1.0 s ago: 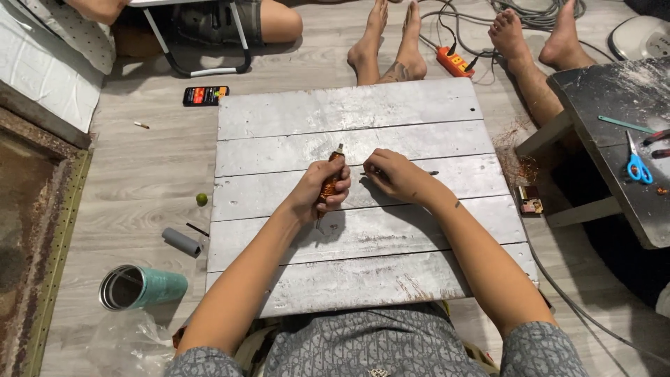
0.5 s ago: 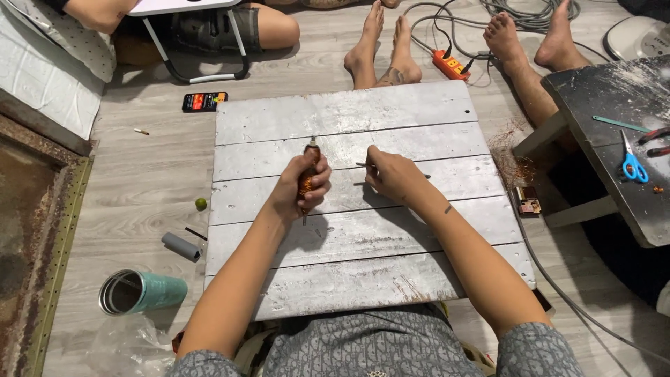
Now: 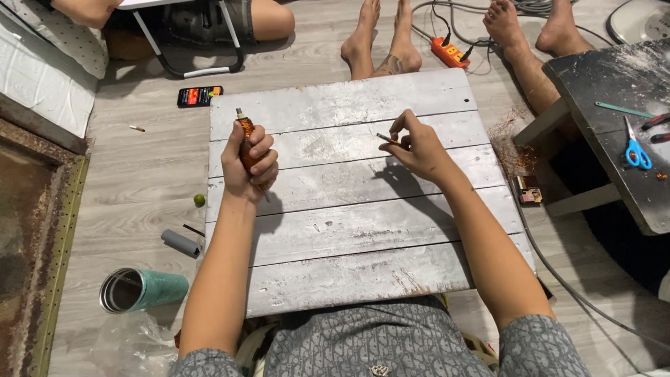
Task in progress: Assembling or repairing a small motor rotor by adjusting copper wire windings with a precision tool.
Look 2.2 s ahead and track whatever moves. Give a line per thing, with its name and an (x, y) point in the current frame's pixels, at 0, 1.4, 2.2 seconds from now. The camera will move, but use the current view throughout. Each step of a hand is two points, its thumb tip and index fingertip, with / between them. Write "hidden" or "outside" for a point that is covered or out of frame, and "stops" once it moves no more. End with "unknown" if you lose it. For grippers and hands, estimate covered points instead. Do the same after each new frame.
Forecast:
copper-wound motor rotor: (248, 147) (218, 152) (291, 172)
thin metal precision tool: (396, 142) (416, 125) (417, 118)
left hand: (235, 120)/(249, 141) (193, 128)/(209, 138) (299, 148)/(301, 166)
right hand: (387, 146)/(393, 130) (412, 125)/(417, 120) (400, 134)/(402, 119)

